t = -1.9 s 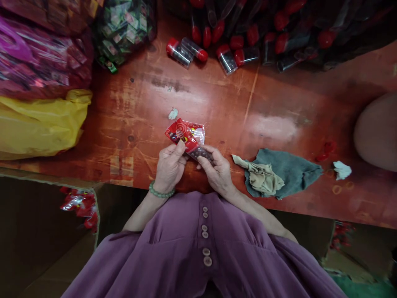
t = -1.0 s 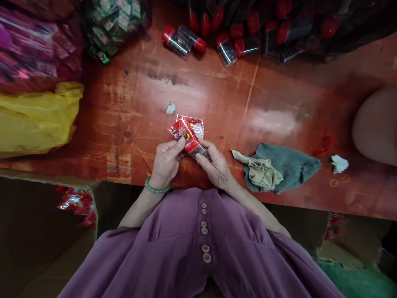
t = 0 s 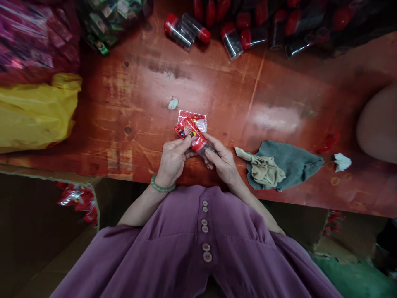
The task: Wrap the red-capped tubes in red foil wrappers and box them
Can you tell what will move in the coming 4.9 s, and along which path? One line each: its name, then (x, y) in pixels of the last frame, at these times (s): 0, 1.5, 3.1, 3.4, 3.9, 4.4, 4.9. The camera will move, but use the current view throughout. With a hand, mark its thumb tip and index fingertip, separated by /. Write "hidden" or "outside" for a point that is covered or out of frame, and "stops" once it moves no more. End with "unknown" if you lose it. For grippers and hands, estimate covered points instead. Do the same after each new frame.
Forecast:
red foil wrapper: (191, 134) (184, 132) (193, 125) (195, 125) (191, 128) (195, 125) (198, 127)
red-capped clear tube: (201, 147) (200, 147) (203, 145) (206, 141) (205, 147) (207, 145) (208, 143)
left hand: (194, 134)/(199, 144) (199, 136)/(201, 136) (197, 135)/(200, 136) (204, 142)/(203, 138) (202, 138)/(201, 134) (208, 136)/(210, 135) (210, 138)/(209, 135)
right hand: (205, 150)/(201, 134) (198, 154)/(200, 130) (198, 149)/(200, 129) (201, 149)/(203, 133) (201, 152)/(201, 141) (203, 149)/(201, 144) (207, 148)/(203, 143)

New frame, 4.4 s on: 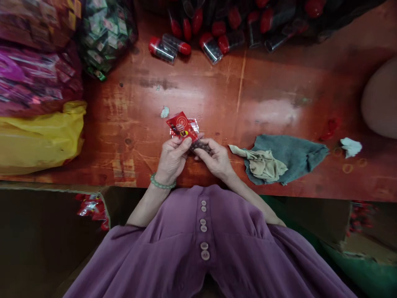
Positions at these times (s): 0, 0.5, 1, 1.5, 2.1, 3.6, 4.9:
red foil wrapper: (182, 129) (185, 131) (178, 130) (175, 124) (173, 126) (172, 130) (180, 156)
red-capped clear tube: (198, 146) (199, 144) (196, 144) (195, 139) (191, 143) (191, 145) (197, 156)
left hand: (194, 138)/(198, 136) (197, 139)/(198, 136) (195, 137)/(194, 134) (190, 136)/(189, 131) (189, 135)/(193, 139) (182, 136)/(184, 135) (193, 166)/(191, 153)
right hand: (194, 150)/(193, 146) (198, 149)/(195, 145) (193, 150)/(191, 145) (192, 144)/(188, 139) (193, 145)/(188, 147) (189, 150)/(186, 142) (198, 159)/(194, 159)

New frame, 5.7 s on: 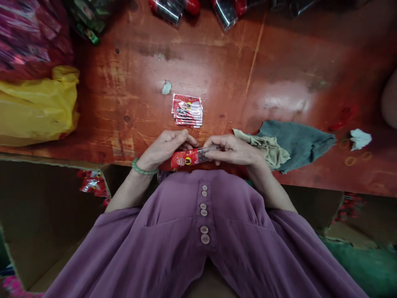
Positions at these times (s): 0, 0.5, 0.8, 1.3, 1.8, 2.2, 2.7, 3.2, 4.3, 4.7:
red foil wrapper: (184, 159) (177, 131) (176, 122) (177, 120) (176, 117) (178, 117) (176, 118) (166, 126) (173, 116) (170, 121)
red-capped clear tube: (202, 155) (196, 140) (194, 137) (195, 134) (191, 133) (192, 133) (190, 134) (186, 137) (188, 127) (187, 131)
left hand: (190, 132)/(196, 145) (188, 136)/(189, 138) (184, 133)/(188, 132) (190, 130)/(187, 126) (185, 126)/(187, 124) (184, 127)/(186, 122) (183, 127)/(191, 132) (181, 134)/(183, 131) (182, 124)/(182, 122) (177, 127)/(181, 123)
right hand: (205, 156)/(204, 156) (196, 145)/(196, 142) (194, 141)/(194, 139) (190, 141)/(190, 137) (187, 140)/(189, 139) (187, 140)/(188, 137) (189, 138)/(191, 145) (182, 144)/(184, 140) (182, 135)/(183, 128) (181, 137)/(180, 129)

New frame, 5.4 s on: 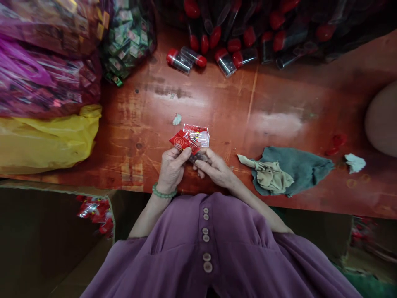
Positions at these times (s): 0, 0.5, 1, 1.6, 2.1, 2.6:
red foil wrapper: (185, 142) (189, 145) (195, 149) (198, 157) (123, 198) hidden
left hand: (195, 149)/(197, 150) (196, 151)/(196, 151) (204, 156)/(206, 162) (207, 165)/(207, 164) (155, 196)/(155, 188) unknown
right hand: (195, 161)/(195, 158) (199, 160)/(199, 151) (202, 163)/(207, 157) (200, 171)/(210, 165) (215, 181)/(214, 173) (264, 170)/(259, 163)

